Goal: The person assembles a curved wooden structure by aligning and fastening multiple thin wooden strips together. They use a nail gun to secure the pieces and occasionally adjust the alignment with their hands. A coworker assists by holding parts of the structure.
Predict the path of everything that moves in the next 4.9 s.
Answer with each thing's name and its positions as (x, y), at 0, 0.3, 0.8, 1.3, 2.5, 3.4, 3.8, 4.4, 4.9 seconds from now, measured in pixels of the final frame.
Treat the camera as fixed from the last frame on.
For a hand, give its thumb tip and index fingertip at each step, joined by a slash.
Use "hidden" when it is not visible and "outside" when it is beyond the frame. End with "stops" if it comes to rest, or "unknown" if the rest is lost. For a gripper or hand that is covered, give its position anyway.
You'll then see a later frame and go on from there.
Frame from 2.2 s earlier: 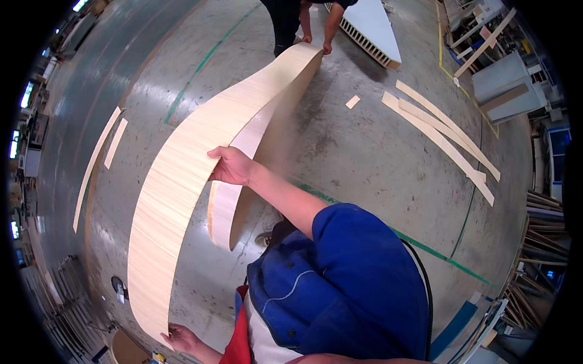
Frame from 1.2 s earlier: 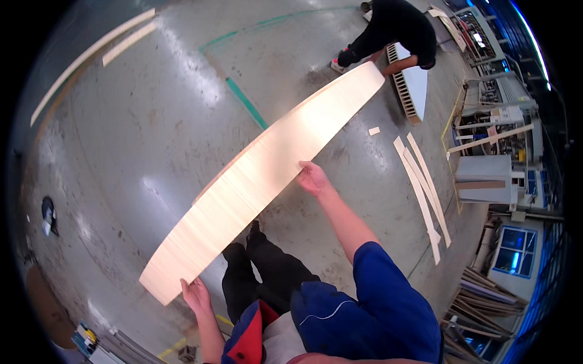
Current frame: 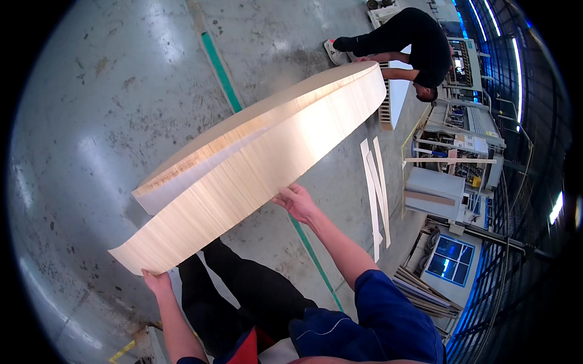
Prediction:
long light wood veneer strip: (264, 168) (267, 182) (275, 201) (272, 200) (207, 186) (241, 162) (285, 107) (367, 100) (366, 81)
left hand: (141, 267)/(146, 257) (141, 258)/(145, 246) (154, 251)/(146, 241) (140, 250)/(147, 239) (159, 218)/(167, 212) (158, 229)/(158, 229) (196, 229)/(191, 215) (318, 136)/(329, 116) (330, 143)/(340, 115)
right hand: (282, 188)/(281, 189) (294, 196)/(291, 198) (319, 207)/(312, 203) (311, 205)/(304, 203) (294, 174)/(293, 178) (264, 183)/(263, 183) (236, 270)/(233, 266) (216, 321)/(211, 322) (278, 275)/(271, 277)

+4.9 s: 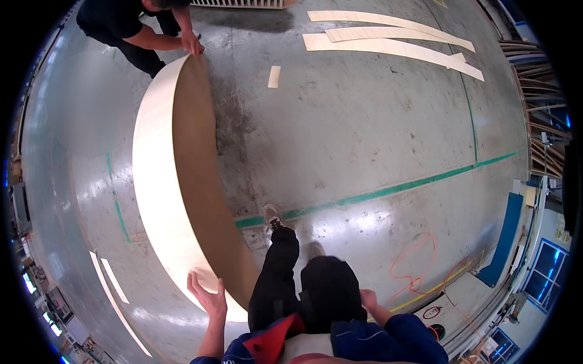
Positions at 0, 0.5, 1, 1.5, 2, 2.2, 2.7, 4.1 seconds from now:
long light wood veneer strip: (155, 173) (154, 121) (158, 116) (158, 115) (155, 119) (155, 118) (155, 115) (173, 149)
left hand: (221, 282)/(193, 272) (181, 182)/(157, 162) (178, 181)/(159, 158) (168, 180)/(165, 156) (164, 166)/(163, 152) (162, 161)/(162, 147) (160, 157)/(161, 144) (173, 121)/(167, 109)
right hand: (356, 292)/(354, 294) (347, 230)/(349, 235) (354, 156)/(354, 161) (182, 105)/(188, 111) (175, 102)/(179, 107) (179, 101)/(183, 105) (177, 98)/(180, 105) (180, 67)/(180, 76)

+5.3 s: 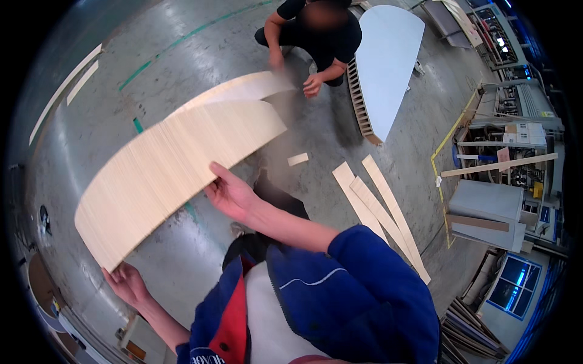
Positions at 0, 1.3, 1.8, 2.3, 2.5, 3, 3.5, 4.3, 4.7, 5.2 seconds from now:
long light wood veneer strip: (164, 168) outside outside outside outside outside (372, 315) stops
left hand: (103, 266)/(105, 262) outside outside outside outside (372, 353)/(368, 353) (382, 272)/(382, 271) (321, 357)/(323, 354) outside outside/(157, 360)
right hand: (214, 164)/(208, 162) outside outside unknown

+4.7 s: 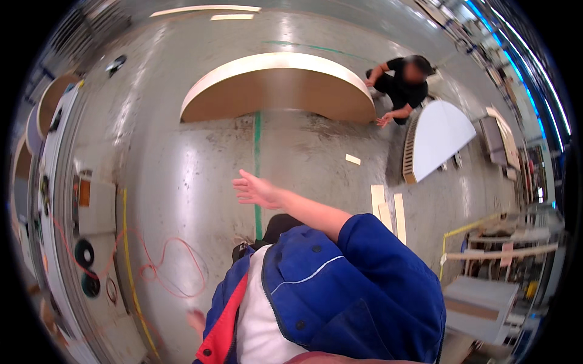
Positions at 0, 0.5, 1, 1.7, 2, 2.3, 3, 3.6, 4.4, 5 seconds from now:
left hand: (187, 303)/(191, 303) (212, 101)/(208, 85) (235, 66)/(242, 56) (154, 125)/(155, 120) (156, 123)/(155, 131) (153, 119)/(153, 128) (188, 81)/(184, 90) (285, 81)/(280, 86) (375, 132)/(370, 132) (372, 200)/(368, 198)
right hand: (242, 171)/(234, 183) (217, 103)/(190, 121) (237, 64)/(213, 71) (355, 189)/(351, 191) (301, 147)/(300, 151) (268, 108)/(265, 113) (290, 141)/(290, 147) (351, 162)/(348, 167) (366, 239)/(361, 242) (378, 208)/(376, 212)

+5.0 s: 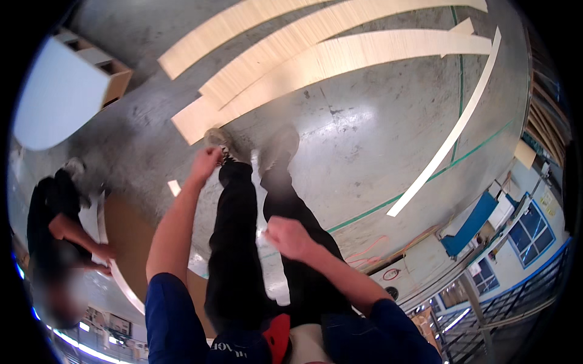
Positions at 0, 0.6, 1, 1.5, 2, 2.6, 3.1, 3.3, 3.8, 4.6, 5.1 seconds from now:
long light wood veneer strip with dark grain: (314, 29) (323, 37) (499, 134) (450, 322) hidden hidden outside outside (410, 347) (299, 330) (265, 283)
left hand: (219, 147)/(220, 152) (219, 108)/(222, 106) outside/(279, 349) unknown
right hand: (266, 233)/(278, 236) (258, 222)/(257, 225) (384, 220)/(411, 200) (459, 328)/(472, 320) unknown

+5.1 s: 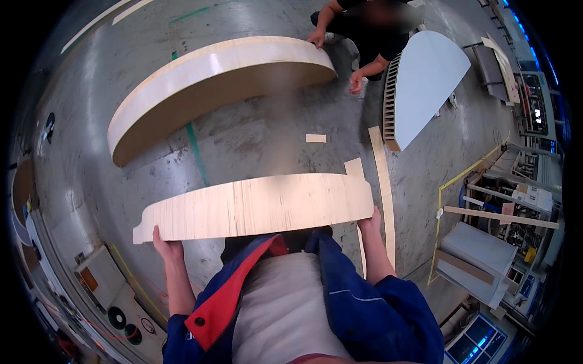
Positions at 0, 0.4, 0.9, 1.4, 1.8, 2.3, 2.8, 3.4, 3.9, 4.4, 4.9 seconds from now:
long light wood veneer strip with dark grain: (269, 205) (277, 171) (285, 161) (291, 151) (308, 136) (306, 126) (280, 118) (201, 130) (200, 140) (165, 157) (125, 162)
left hand: (156, 227)/(162, 215) (170, 175)/(179, 171) (191, 162)/(202, 161) (188, 159)/(200, 159) (184, 153)/(195, 157) (171, 159)/(181, 160) (170, 168)/(177, 165) (163, 157)/(171, 147) (148, 170)/(154, 161) (117, 197)/(123, 188) (76, 207)/(82, 198)
right hand: (374, 206)/(366, 197) (362, 166)/(352, 161) (365, 142)/(353, 142) (365, 131)/(354, 133) (368, 115)/(358, 118) (368, 101)/(359, 104) (344, 99)/(338, 99) (212, 126)/(205, 131) (243, 116)/(233, 123) (259, 108)/(248, 109) (209, 106)/(206, 108)

